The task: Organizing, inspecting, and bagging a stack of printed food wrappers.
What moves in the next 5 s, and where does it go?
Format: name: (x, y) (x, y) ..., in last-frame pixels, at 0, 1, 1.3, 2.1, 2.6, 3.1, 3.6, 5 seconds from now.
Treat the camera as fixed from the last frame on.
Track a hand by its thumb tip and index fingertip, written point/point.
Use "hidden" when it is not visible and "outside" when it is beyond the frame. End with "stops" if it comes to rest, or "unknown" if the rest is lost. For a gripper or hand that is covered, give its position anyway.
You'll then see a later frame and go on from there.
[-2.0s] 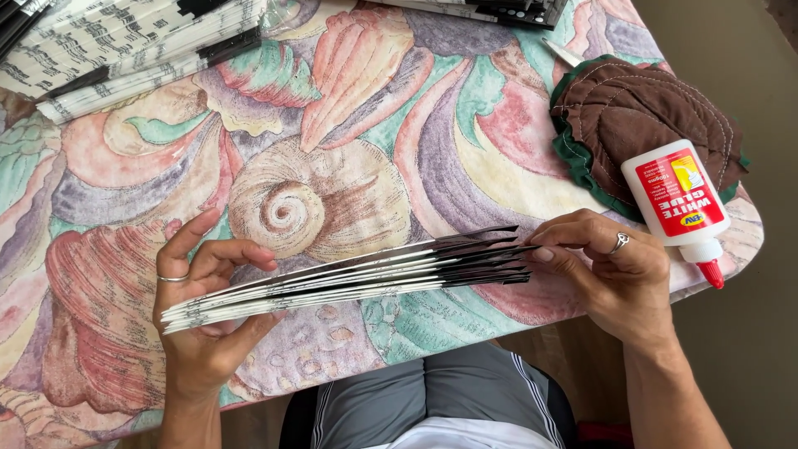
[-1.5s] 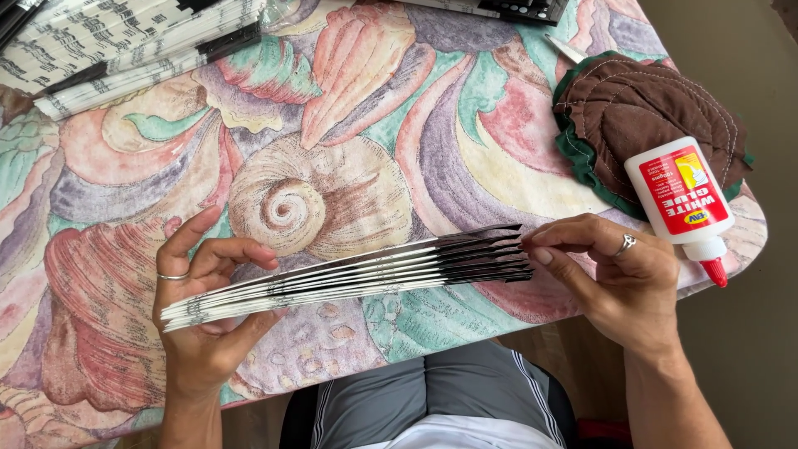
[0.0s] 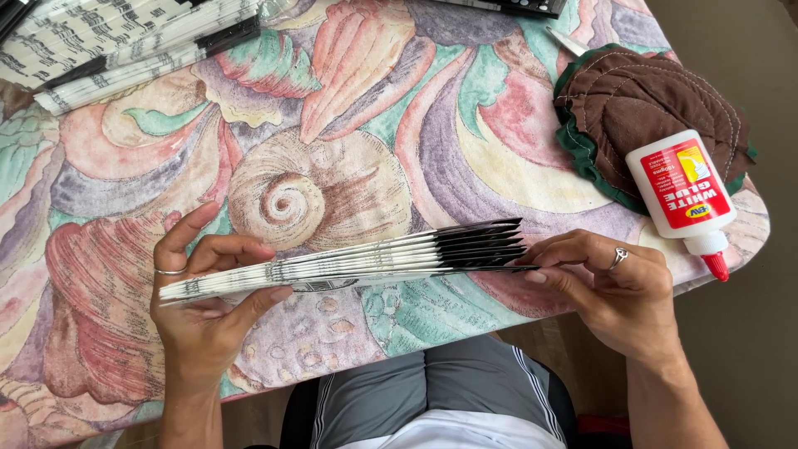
thin stack of black-and-white printed wrappers: (347, 264) (346, 266) (348, 265) (353, 269) (354, 269) (376, 342) hidden outside
left hand: (287, 290)/(212, 210) (287, 294)/(216, 210) (286, 288)/(218, 210) (290, 297)/(229, 215) (287, 290)/(232, 214) (274, 373)/(235, 273) outside outside
right hand: (534, 278)/(545, 269) (524, 255)/(530, 244) (544, 247)/(532, 230) (502, 268)/(495, 215) (515, 257)/(508, 249) (571, 306)/(594, 272) outside outside

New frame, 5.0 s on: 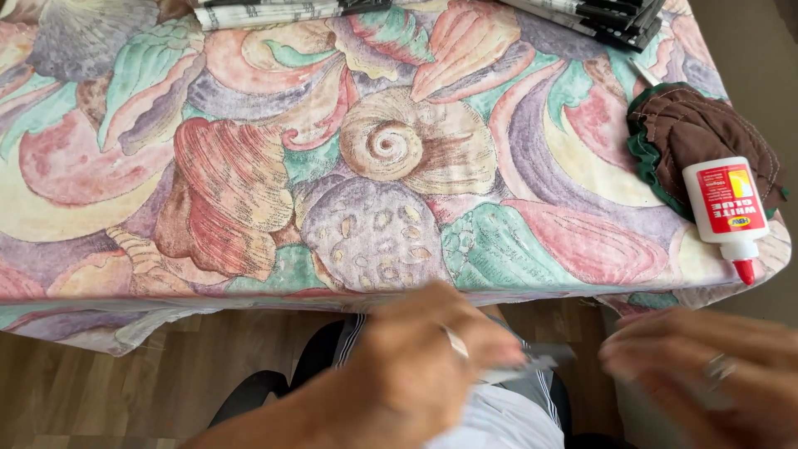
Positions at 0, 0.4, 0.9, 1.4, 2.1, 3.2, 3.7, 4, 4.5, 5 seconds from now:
thin stack of black-and-white printed wrappers: (493, 368) (513, 356) (463, 228) (467, 222) outside outside hidden hidden hidden hidden
thick stack of black-and-white printed wrappers: (586, 15) (586, 15) (586, 15) (586, 15) (586, 15) outside outside outside (563, 13) (568, 6)
left hand: (513, 345)/(510, 356) (538, 432)/(520, 265) (383, 229)/(352, 172) (406, 228)/(384, 190) (306, 92)/(304, 65) (318, 105)/(326, 87) (421, 19)/outside (570, 2)/outside (536, 90)/outside (557, 57)/outside
right hand: (625, 367)/(607, 361) (609, 363)/(563, 299) (571, 253)/(574, 229) (576, 243)/(587, 212) outside outside outside outside (509, 136)/(568, 41) (512, 117)/(515, 96)

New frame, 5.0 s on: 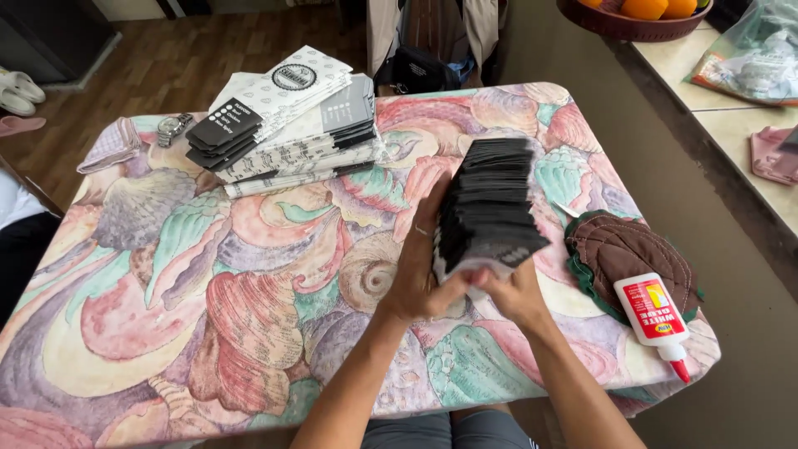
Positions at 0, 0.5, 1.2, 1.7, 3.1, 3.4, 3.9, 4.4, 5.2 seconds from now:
left hand: (479, 272)/(439, 171) (478, 282)/(422, 179) (477, 278)/(433, 189) (474, 281)/(432, 187) (475, 273)/(433, 180) (476, 275)/(437, 182) (477, 276)/(435, 181) (477, 276)/(427, 180) (473, 268)/(429, 174)
right hand: (468, 276)/(470, 253) (457, 285)/(471, 230) (537, 249)/(516, 195) (542, 174)/(554, 174) (469, 283)/(465, 217) (627, 234)/(554, 109) (520, 161)/(507, 132) (566, 131)/(539, 70) (481, 263)/(472, 229)

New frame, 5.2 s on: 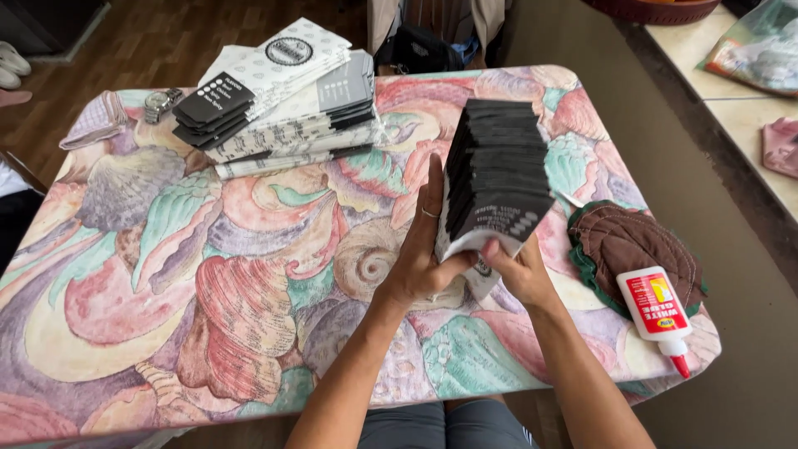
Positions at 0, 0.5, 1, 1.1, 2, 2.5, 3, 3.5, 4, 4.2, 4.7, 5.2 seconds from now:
thick stack of black-and-white printed wrappers: (493, 200) (490, 205) (486, 195) (486, 192) (489, 195) (487, 202) (490, 201) (492, 201) (493, 196) (494, 197) (493, 209) (480, 250)
left hand: (476, 261)/(432, 161) (477, 260)/(423, 159) (476, 270)/(437, 148) (478, 262)/(432, 143) (475, 244)/(426, 150) (479, 246)/(444, 172) (474, 233)/(427, 136) (486, 232)/(436, 135) (487, 233)/(437, 144) (490, 225)/(447, 146) (472, 261)/(461, 205) (460, 270)/(455, 255)
right hand: (483, 255)/(475, 220) (467, 272)/(474, 212) (488, 240)/(490, 218) (485, 238)/(491, 214) (511, 212)/(513, 173) (486, 212)/(506, 182) (477, 219)/(523, 98) (495, 235)/(530, 87) (478, 233)/(482, 177) (489, 231)/(493, 176) (481, 239)/(496, 217) (485, 265)/(495, 235)

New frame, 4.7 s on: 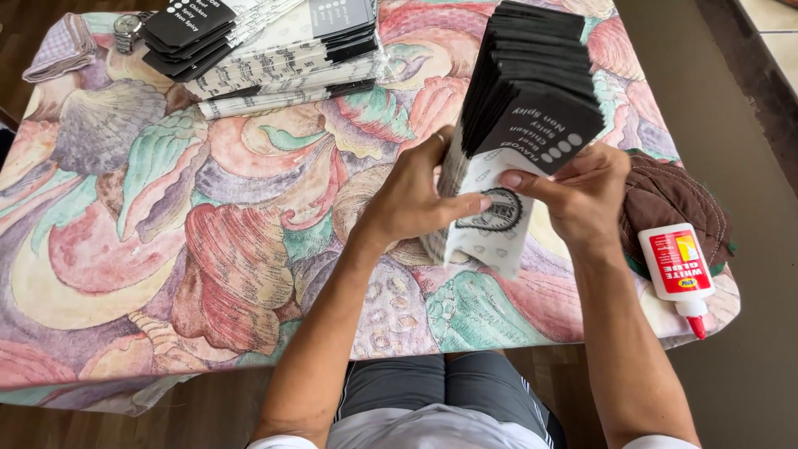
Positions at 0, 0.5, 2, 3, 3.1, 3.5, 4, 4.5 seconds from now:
thick stack of black-and-white printed wrappers: (514, 147) (497, 196) (533, 179) (523, 158) (521, 156) (520, 138) (507, 150) (538, 126)
left hand: (486, 207)/(477, 143) (473, 217)/(467, 200) (535, 252)/(521, 169) (514, 219)/(508, 159) (515, 219)/(504, 158) (450, 168)/(457, 133) (467, 171)/(482, 151) (490, 174)/(499, 126)
right hand: (498, 182)/(517, 157) (501, 213)/(513, 178) (529, 226)/(556, 180) (516, 208)/(534, 166) (515, 204)/(532, 164) (567, 178)/(593, 123) (537, 176)/(554, 113) (513, 168)/(580, 99)

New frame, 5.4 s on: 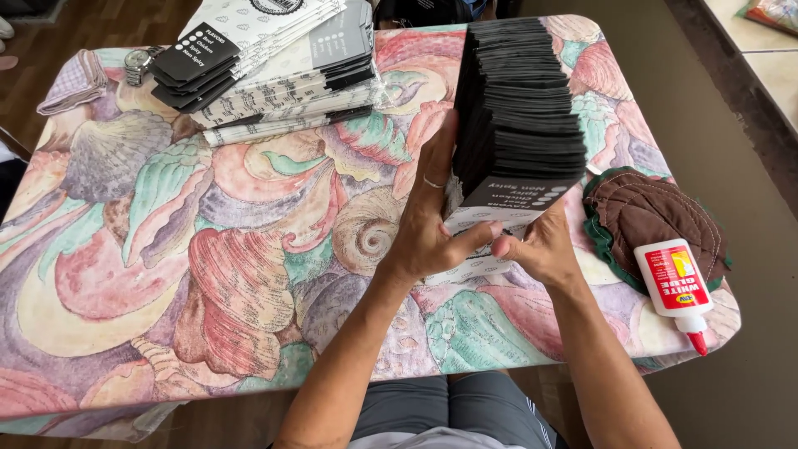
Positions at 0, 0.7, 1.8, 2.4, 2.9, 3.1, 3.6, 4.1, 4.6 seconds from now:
thick stack of black-and-white printed wrappers: (509, 168) (509, 171) (508, 173) (529, 171) (538, 185) (538, 195) (498, 244) (481, 292) (507, 250)
left hand: (500, 225)/(452, 115) (505, 228)/(437, 122) (502, 203)/(459, 122) (503, 232)/(482, 178) (502, 221)/(492, 163) (513, 217)/(499, 181) (517, 257)/(480, 181) (431, 200)/(408, 167) (392, 284)/(393, 209)
right hand: (489, 244)/(507, 164) (540, 247)/(534, 60) (504, 186)/(518, 207) (519, 192)/(546, 190) (531, 248)/(524, 191) (530, 229)/(516, 192) (518, 257)/(533, 230) (494, 289)/(501, 261) (492, 250)/(489, 237)

